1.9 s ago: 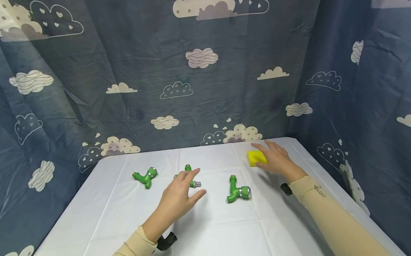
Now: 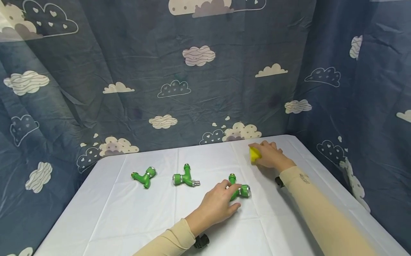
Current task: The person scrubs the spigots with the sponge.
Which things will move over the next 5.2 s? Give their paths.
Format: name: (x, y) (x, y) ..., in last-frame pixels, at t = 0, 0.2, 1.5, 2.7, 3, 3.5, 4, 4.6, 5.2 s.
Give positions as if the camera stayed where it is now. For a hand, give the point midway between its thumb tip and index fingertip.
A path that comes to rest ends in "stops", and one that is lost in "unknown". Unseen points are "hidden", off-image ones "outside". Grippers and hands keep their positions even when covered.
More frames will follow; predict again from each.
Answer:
yellow sponge: (256, 154) (257, 152) (282, 176) (277, 176) (255, 179) (236, 181) (235, 184) (245, 177) (237, 184)
green spigot with plain spout: (238, 190) (238, 190) (241, 188) (238, 184) (233, 175) (218, 182) (220, 180) (221, 187) (220, 188)
left hand: (247, 194) (247, 194) (256, 192) (250, 178) (237, 166) (223, 173) (224, 175) (221, 179) (221, 182)
right hand: (257, 153) (259, 152) (280, 173) (277, 174) (256, 181) (237, 185) (238, 189) (246, 180) (239, 188)

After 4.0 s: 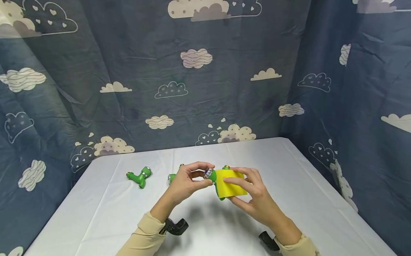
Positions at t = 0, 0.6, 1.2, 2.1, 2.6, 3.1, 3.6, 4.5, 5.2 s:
yellow sponge: (231, 183) (239, 175) (232, 182) (230, 186) (236, 179) (236, 181) (234, 185) (234, 187) (229, 187)
green spigot with plain spout: (215, 179) (217, 186) (215, 187) (214, 189) (211, 198) (215, 193) (209, 188) (209, 193) (216, 191)
left hand: (220, 174) (216, 178) (217, 181) (216, 182) (212, 188) (212, 183) (208, 175) (208, 179) (219, 183)
right hand: (233, 187) (241, 180) (233, 187) (232, 189) (238, 181) (240, 176) (240, 178) (239, 180) (232, 189)

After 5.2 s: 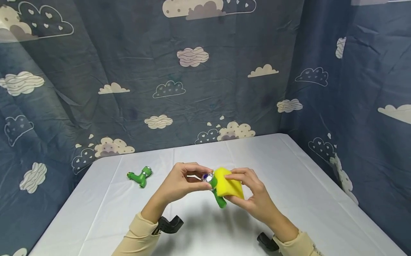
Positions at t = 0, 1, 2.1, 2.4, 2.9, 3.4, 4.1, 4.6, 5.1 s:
yellow sponge: (228, 183) (237, 175) (239, 172) (232, 179) (242, 170) (234, 176) (233, 183) (232, 187) (247, 170)
green spigot with plain spout: (215, 188) (218, 191) (223, 173) (219, 167) (216, 165) (214, 163) (216, 185) (215, 186) (217, 182)
left hand: (218, 180) (213, 181) (225, 171) (221, 168) (216, 166) (214, 166) (221, 180) (221, 181) (219, 183)
right hand: (231, 186) (242, 172) (241, 174) (237, 181) (245, 173) (238, 180) (236, 185) (235, 190) (249, 174)

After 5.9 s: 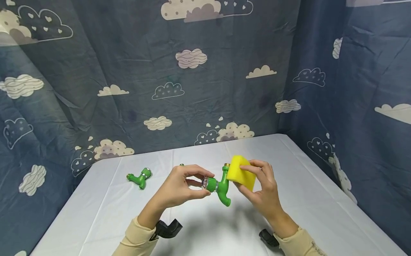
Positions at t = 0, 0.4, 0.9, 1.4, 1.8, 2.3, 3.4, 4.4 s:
yellow sponge: (241, 173) (231, 185) (239, 177) (241, 175) (241, 178) (240, 182) (237, 177) (241, 179)
green spigot with plain spout: (220, 186) (216, 187) (221, 197) (222, 188) (229, 182) (217, 164) (218, 181) (215, 179)
left hand: (217, 185) (219, 185) (220, 192) (215, 185) (221, 182) (213, 165) (216, 173) (211, 172)
right hand: (242, 176) (234, 189) (241, 179) (246, 171) (248, 168) (244, 174) (241, 178) (247, 171)

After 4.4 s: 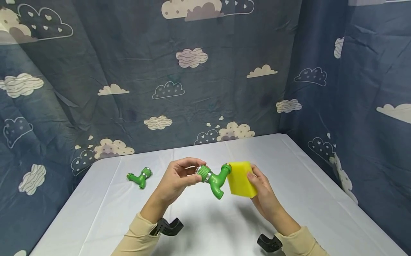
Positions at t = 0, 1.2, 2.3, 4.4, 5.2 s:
yellow sponge: (241, 179) (247, 180) (243, 180) (264, 167) (278, 162)
green spigot with plain spout: (215, 179) (239, 185) (215, 162) (226, 154) (237, 165)
left hand: (212, 172) (229, 186) (213, 167) (217, 164) (240, 171)
right hand: (248, 171) (249, 169) (247, 175) (274, 159) (286, 151)

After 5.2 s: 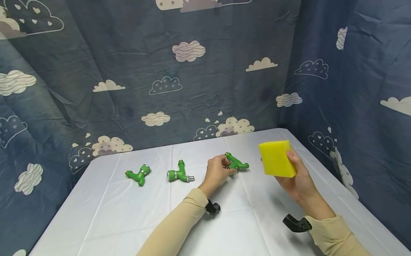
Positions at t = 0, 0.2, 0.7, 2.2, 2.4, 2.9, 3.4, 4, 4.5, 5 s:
yellow sponge: (277, 159) (278, 158) (277, 159) (273, 162) (273, 162) (265, 162) (222, 177) (233, 170) (231, 173) (222, 184)
green spigot with chrome nozzle: (180, 175) (180, 175) (180, 175) (180, 175) (179, 174) (181, 164) (201, 172) (204, 185) (206, 193) (202, 190)
left hand: (239, 168) (240, 169) (240, 169) (181, 173) (180, 175) (183, 162) (205, 168) (207, 175) (208, 181) (206, 178)
right hand: (286, 147) (286, 147) (285, 147) (283, 151) (282, 152) (271, 153) (222, 181) (231, 174) (230, 177) (223, 187)

